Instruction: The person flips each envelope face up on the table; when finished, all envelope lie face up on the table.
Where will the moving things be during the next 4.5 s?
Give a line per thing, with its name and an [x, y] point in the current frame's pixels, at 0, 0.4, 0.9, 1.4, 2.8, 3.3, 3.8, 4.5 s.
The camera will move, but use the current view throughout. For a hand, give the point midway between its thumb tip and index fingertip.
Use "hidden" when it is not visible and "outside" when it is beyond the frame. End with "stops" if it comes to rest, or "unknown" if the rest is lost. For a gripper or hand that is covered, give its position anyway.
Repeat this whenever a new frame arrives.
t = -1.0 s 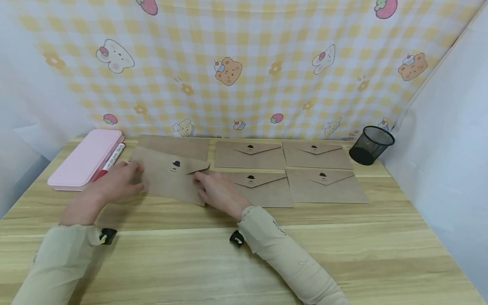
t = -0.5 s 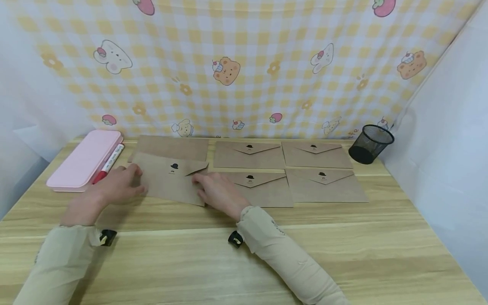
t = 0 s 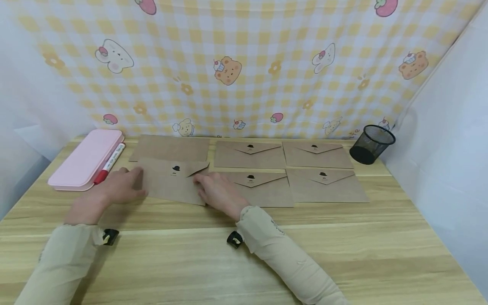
left hand: [139, 183] [138, 185] [137, 184] [136, 185] [134, 187] [132, 191] [133, 168] [155, 149]
right hand: [192, 187] [192, 187] [192, 188] [197, 189] [203, 184] [207, 182] [210, 166] [190, 151]

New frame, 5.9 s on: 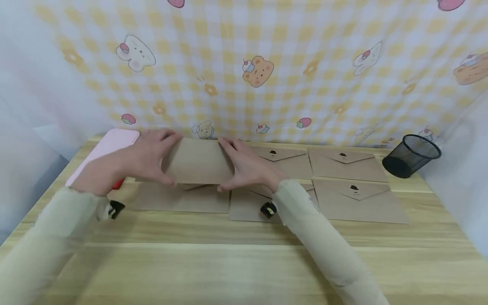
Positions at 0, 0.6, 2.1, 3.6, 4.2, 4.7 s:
brown envelope with hat print: [200, 162] [245, 199] [242, 208] [243, 186] [250, 182] [247, 184]
left hand: [176, 160] [213, 198] [207, 214] [178, 167] [181, 167] [191, 177]
right hand: [215, 162] [268, 208] [295, 231] [280, 203] [285, 196] [284, 199]

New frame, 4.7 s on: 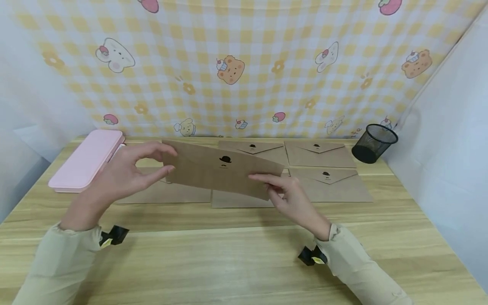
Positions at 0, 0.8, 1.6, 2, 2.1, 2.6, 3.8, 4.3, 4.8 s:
brown envelope with hat print: [221, 169] [219, 174] [217, 174] [217, 175] [217, 175] [216, 177] [214, 178] [201, 153] [188, 148]
left hand: [170, 166] [171, 164] [170, 163] [170, 164] [170, 164] [171, 165] [171, 166] [162, 143] [153, 139]
right hand: [256, 183] [250, 188] [249, 190] [248, 191] [248, 191] [246, 193] [244, 192] [235, 157] [216, 152]

